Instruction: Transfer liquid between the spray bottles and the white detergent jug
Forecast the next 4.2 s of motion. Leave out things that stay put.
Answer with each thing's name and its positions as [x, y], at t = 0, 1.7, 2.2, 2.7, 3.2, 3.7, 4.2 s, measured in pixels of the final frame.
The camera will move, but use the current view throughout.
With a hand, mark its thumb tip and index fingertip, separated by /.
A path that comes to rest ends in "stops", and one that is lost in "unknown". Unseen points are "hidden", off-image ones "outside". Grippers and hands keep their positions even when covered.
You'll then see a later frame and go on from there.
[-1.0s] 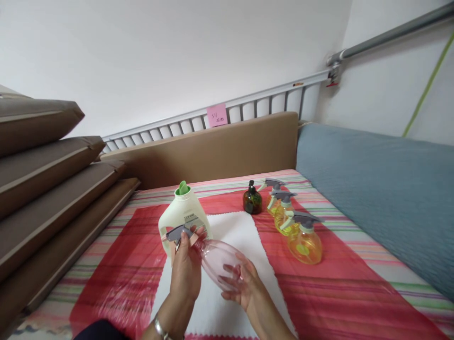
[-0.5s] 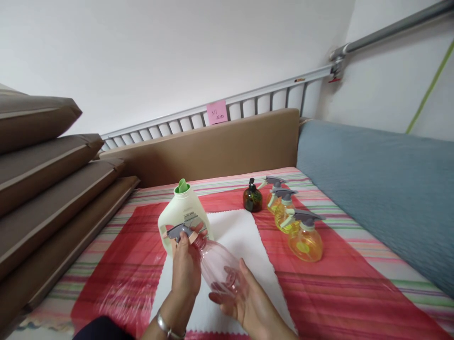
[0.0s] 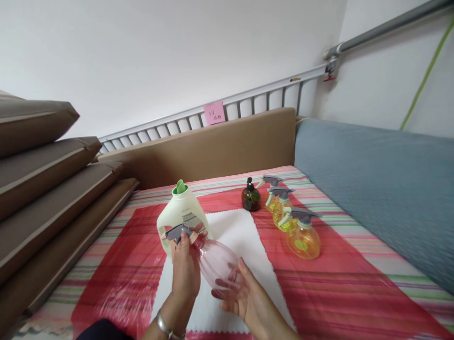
left hand: [185, 231]/[181, 222] [186, 235]/[181, 226] [184, 234]/[181, 227] [188, 235]/[189, 227] [194, 235]/[199, 230] [198, 237]/[201, 232] [192, 236]/[192, 230]
right hand: [237, 257]/[228, 265] [239, 260]/[216, 281] [236, 265]/[217, 277] [237, 262]/[223, 261] [237, 263]/[216, 266] [240, 261]/[215, 266] [241, 259]/[212, 280]

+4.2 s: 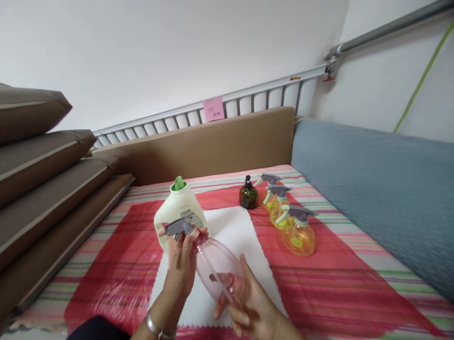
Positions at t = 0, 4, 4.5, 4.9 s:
pink spray bottle: [216, 264] [134, 214] stops
left hand: [191, 233]/[191, 227] [129, 201]/[129, 202] [119, 206]/[117, 207] unknown

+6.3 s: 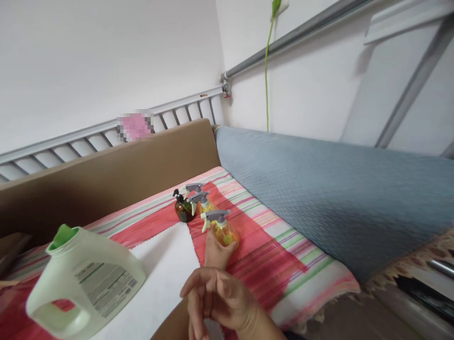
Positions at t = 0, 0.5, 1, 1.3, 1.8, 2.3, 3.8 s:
yellow spray bottle: [226, 237] [206, 250] [168, 292] [168, 307] [164, 306] [162, 302] [157, 317]
grey and pale green spray head: [216, 217] [174, 232] [96, 290] [97, 303] [73, 308] [76, 295] [8, 329]
left hand: [235, 241]/[215, 223] [208, 254]/[194, 240] [155, 320]/[139, 287] [136, 337]/[136, 288] [113, 296]/[130, 279] [109, 288]/[127, 270] [55, 311]/[68, 294]
right hand: [222, 279]/[182, 295] [230, 301]/outside [180, 273]/[158, 294] [172, 290]/[146, 309] [165, 308]/[158, 292] [156, 323]/[167, 284] [159, 311]/[147, 311]

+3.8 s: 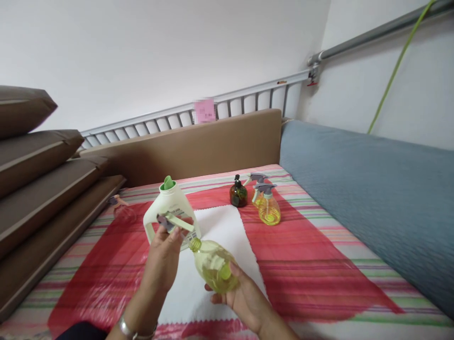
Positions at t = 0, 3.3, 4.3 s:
yellow spray bottle: [215, 265] [252, 208] [247, 203]
grey and pale green spray head: [169, 221] [146, 216] [151, 216]
white detergent jug: [170, 213] [170, 250] [169, 248]
left hand: [179, 224]/[181, 218] [159, 215]/[164, 223] [162, 215]/[171, 223]
right hand: [229, 260]/[215, 256] [265, 192]/[253, 193] [246, 187]/[247, 186]

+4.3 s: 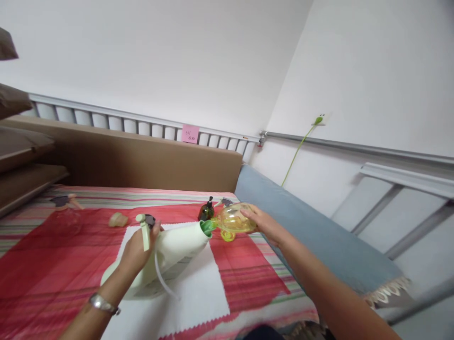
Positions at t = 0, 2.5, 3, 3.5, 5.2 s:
yellow spray bottle: [236, 219] hidden hidden hidden [141, 337]
grey and pale green spray head: [146, 223] [93, 218] [82, 227] [68, 237] hidden
white detergent jug: [165, 255] [150, 221] stops
left hand: [161, 222]/[163, 232] [110, 211]/[126, 217] unknown

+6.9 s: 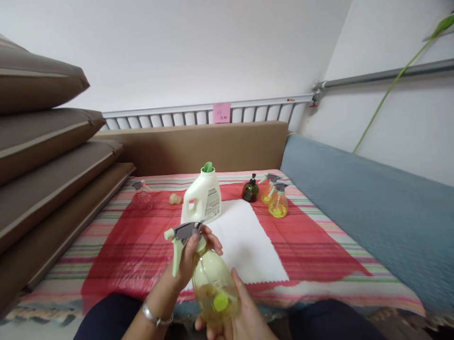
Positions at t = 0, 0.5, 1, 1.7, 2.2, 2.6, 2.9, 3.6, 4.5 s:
yellow spray bottle: [214, 286] [213, 283] [215, 266] [217, 268] [215, 272] [214, 270] [214, 261] [215, 255] [214, 256]
grey and pale green spray head: [185, 232] [185, 227] [200, 237] [217, 249] [207, 253] [209, 249] [211, 246] [211, 241] [211, 241]
right hand: [230, 267]/[197, 298] [230, 267]/[201, 297] [222, 252]/[206, 264] [227, 260]/[224, 239] [209, 257]/[199, 255] [211, 253]/[203, 248] [209, 249]/[206, 246] [208, 243]/[207, 243] [208, 243]/[206, 242]

